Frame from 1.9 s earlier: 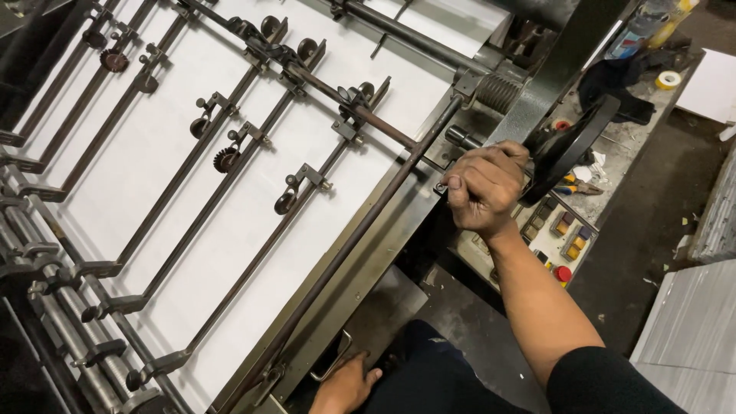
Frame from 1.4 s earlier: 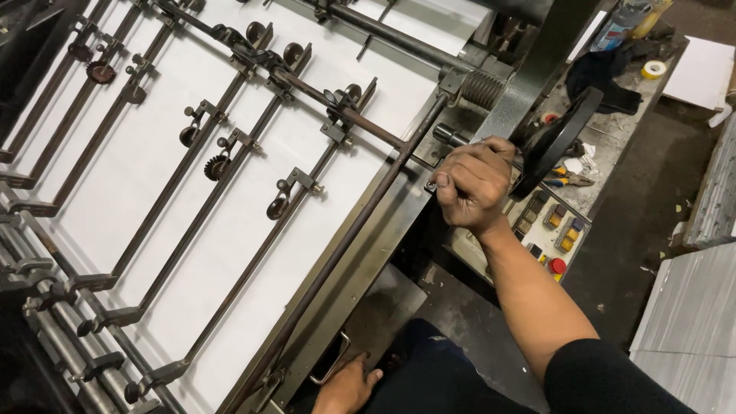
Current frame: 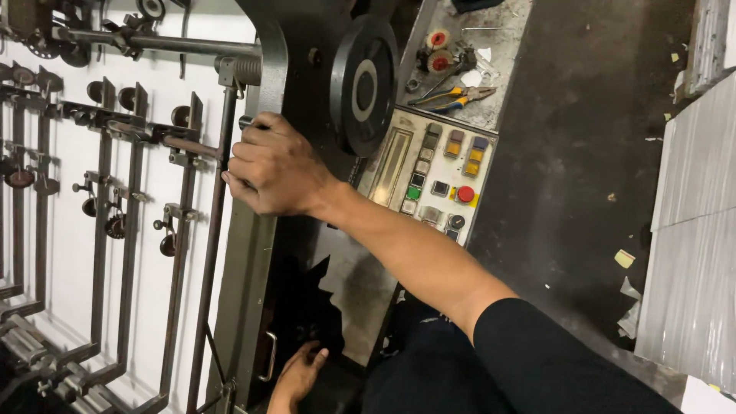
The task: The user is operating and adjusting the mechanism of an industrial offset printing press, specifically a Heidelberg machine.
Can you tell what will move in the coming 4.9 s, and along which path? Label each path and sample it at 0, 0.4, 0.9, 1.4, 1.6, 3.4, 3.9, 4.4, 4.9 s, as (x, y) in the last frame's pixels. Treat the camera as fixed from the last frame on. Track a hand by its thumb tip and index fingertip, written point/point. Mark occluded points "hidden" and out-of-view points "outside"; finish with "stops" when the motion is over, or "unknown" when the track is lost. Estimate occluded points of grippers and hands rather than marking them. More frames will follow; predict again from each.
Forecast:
left hand: (326, 349)/(315, 342) (326, 358)/(314, 350) (336, 357)/(326, 352) (336, 359)/(326, 350) (332, 359)/(323, 350) (347, 343)/(338, 342) (345, 352)/(337, 351) (338, 350)/(324, 340) (338, 354)/(328, 347)
right hand: (227, 176)/(248, 178) (226, 191)/(246, 190) (224, 199)/(253, 203) (213, 187)/(237, 197) (218, 183)/(240, 194) unknown

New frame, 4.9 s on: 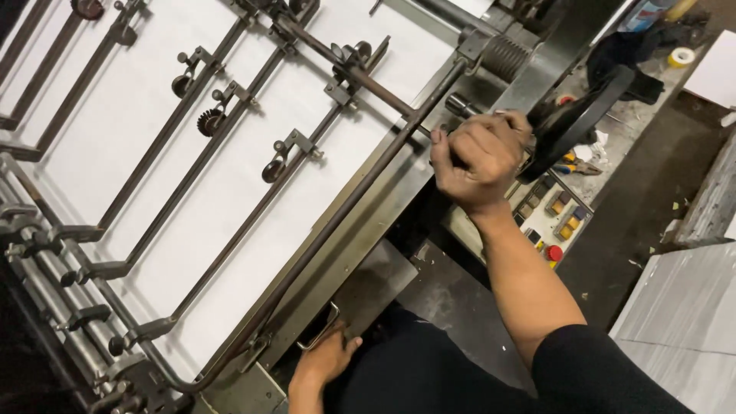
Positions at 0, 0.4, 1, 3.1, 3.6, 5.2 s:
left hand: (359, 340)/(342, 326) (359, 342)/(345, 328) (357, 344)/(344, 329) (344, 346)/(348, 331) (359, 348)/(342, 333) (349, 342)/(334, 333)
right hand: (438, 127)/(453, 153) (440, 134)/(454, 160) (439, 137)/(455, 162) (451, 149)/(467, 171) (435, 145)/(452, 166) unknown

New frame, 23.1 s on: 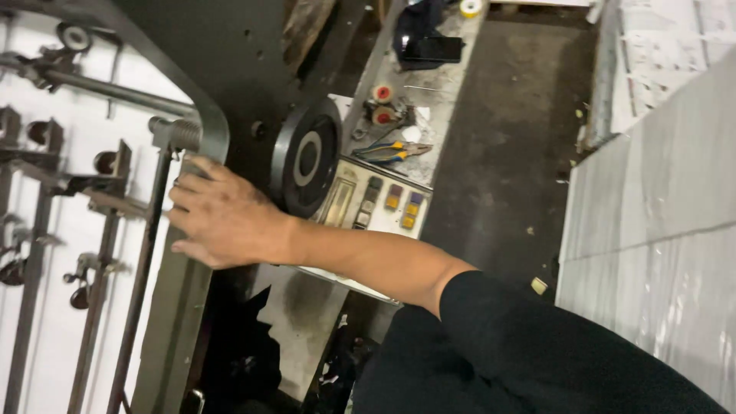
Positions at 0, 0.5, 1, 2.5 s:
right hand: (176, 255)/(174, 218) (192, 238)/(150, 194) (193, 228)/(162, 190) unknown

